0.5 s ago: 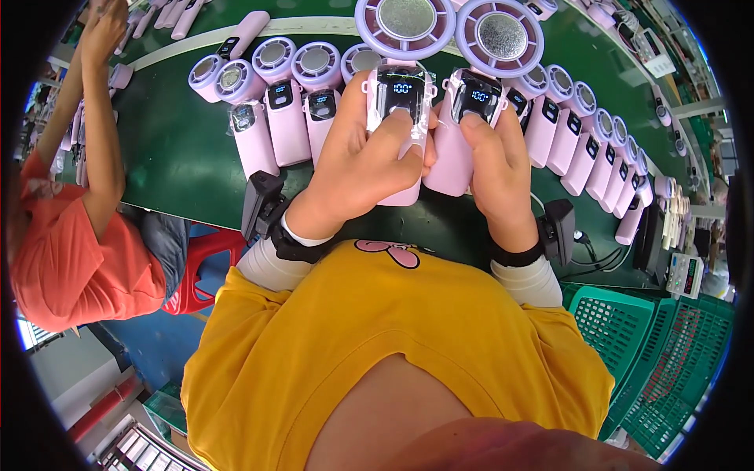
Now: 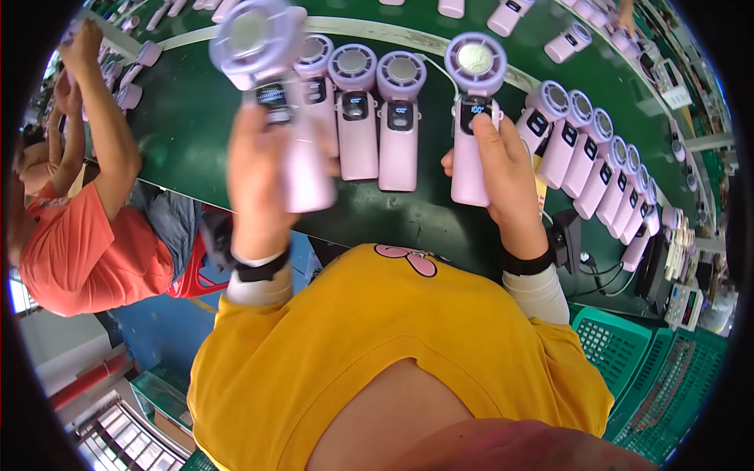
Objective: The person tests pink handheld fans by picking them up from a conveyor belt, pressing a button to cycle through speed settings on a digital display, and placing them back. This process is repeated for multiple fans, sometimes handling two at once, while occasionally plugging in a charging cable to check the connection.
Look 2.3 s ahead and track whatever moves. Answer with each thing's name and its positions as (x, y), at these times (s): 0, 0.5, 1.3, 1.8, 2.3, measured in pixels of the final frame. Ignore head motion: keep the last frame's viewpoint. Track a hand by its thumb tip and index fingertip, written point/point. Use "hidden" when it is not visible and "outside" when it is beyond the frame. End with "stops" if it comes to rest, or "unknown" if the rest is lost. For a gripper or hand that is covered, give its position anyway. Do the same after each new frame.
pink handheld fan with purple head: (279, 110) (239, 142) (235, 147) stops
pink handheld fan with purple head: (475, 118) (434, 129) (436, 132) (436, 132) hidden
pink handheld fan with purple head: (568, 42) (568, 42) (578, 45) (571, 44) (626, 19)
pink handheld fan with purple head: (510, 12) (510, 12) (510, 12) (546, 22) outside
left hand: (284, 132)/(295, 115) (244, 142)/(231, 147) (182, 178)/(192, 176) (188, 176)/(196, 173) (455, 144)/(423, 71)
right hand: (478, 121)/(463, 124) (428, 142)/(452, 139) (547, 40)/(553, 49) (533, 29)/(541, 35) (615, 41)/(591, 30)

